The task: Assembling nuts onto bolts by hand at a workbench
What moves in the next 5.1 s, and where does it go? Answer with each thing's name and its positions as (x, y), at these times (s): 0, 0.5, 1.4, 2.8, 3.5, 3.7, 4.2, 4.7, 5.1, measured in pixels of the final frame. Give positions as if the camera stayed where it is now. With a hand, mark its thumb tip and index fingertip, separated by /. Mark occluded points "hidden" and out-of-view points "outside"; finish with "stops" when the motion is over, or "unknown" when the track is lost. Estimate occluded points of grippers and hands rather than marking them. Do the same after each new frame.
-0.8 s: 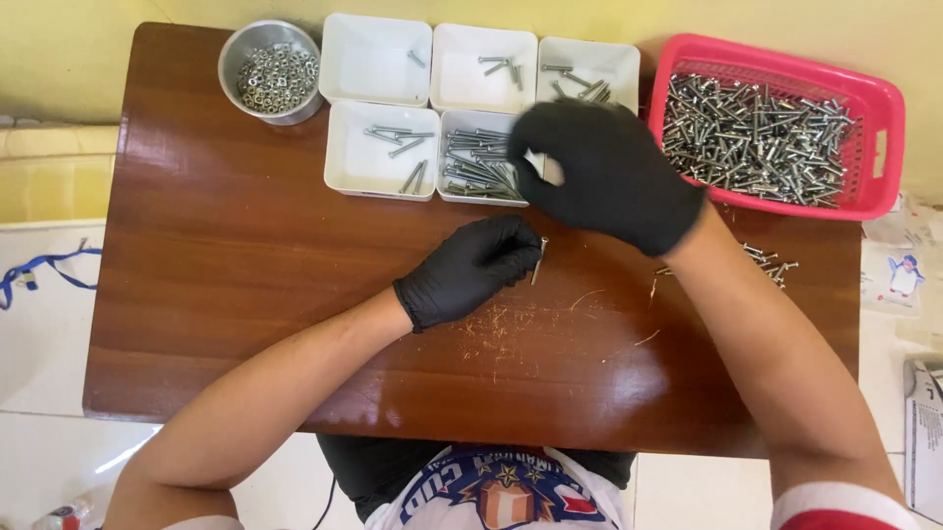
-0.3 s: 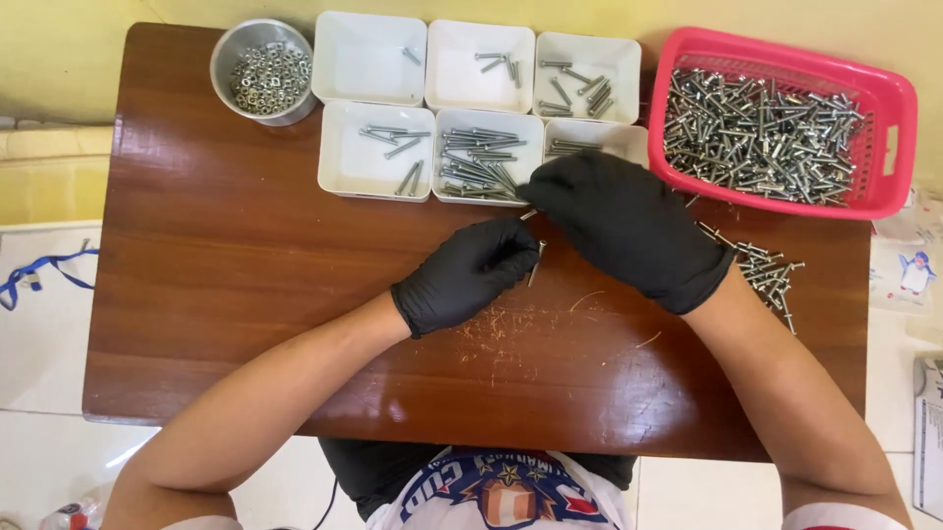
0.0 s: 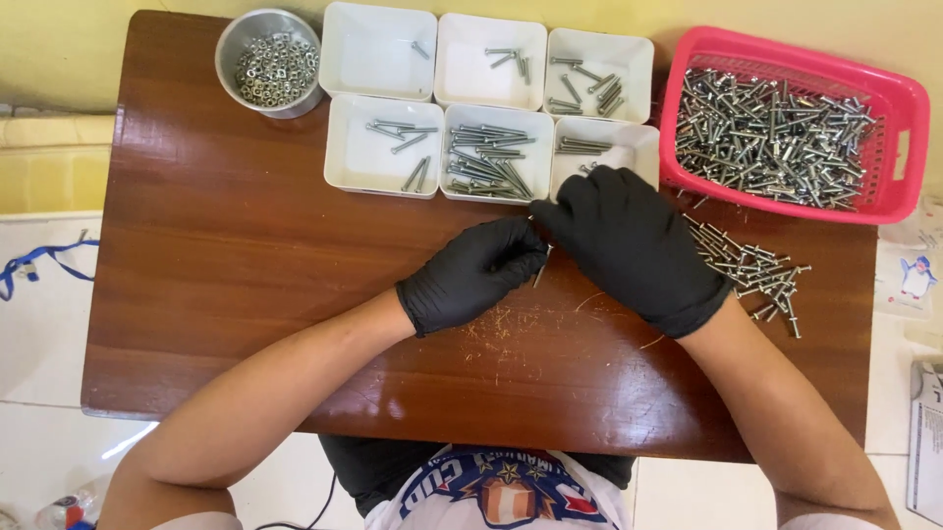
long silver bolt: (530, 218) (556, 239) (554, 267) (528, 161) (539, 158) stops
long silver bolt: hidden (601, 178) (601, 178) hidden hidden (587, 180) (550, 260) (551, 260) (547, 283)
left hand: (540, 254)/(545, 256) (540, 257)/(547, 258) (542, 252)/(548, 252) (533, 240)/(534, 260) (538, 247)/(543, 260) (541, 243)/(540, 255) (538, 245)/(544, 246) (542, 250)/(550, 250) (549, 273)/(542, 259)
right hand: (553, 212)/(552, 209) (570, 258)/(573, 236) (558, 266)/(558, 255) (567, 161)/(549, 157) (598, 166)/(590, 155) (589, 190)/(593, 186) (556, 246)/(555, 240) (554, 243)/(552, 241) (546, 263)/(543, 260)

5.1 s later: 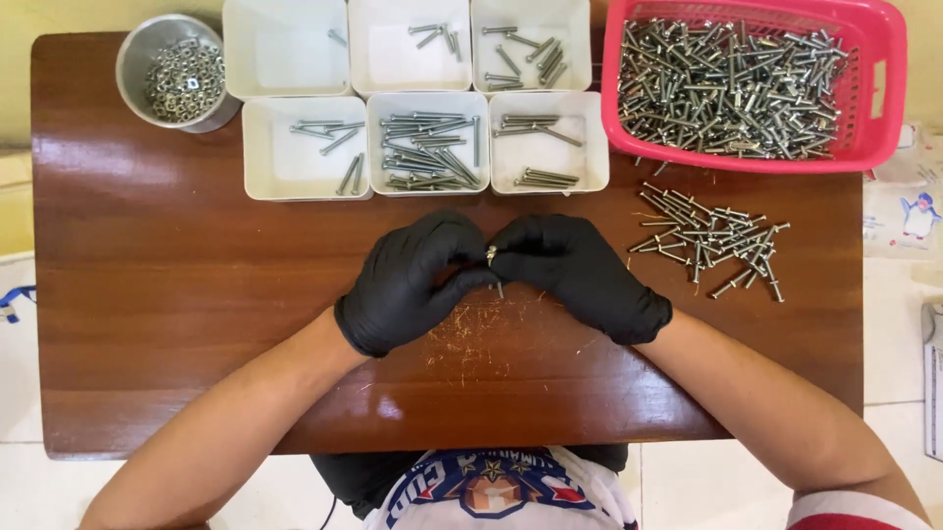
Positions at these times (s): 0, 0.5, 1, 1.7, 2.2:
long silver bolt: (491, 268) (499, 254) (497, 249) stops
long silver bolt: (498, 274) (504, 253) (504, 246) stops
left hand: (494, 265)/(483, 251) (506, 276)/(504, 202) (502, 274)/(504, 198) stops
right hand: (494, 253)/(490, 250) (497, 232)/(492, 232) (497, 235)/(487, 236) (499, 228)/(479, 220) (502, 225)/(478, 219)

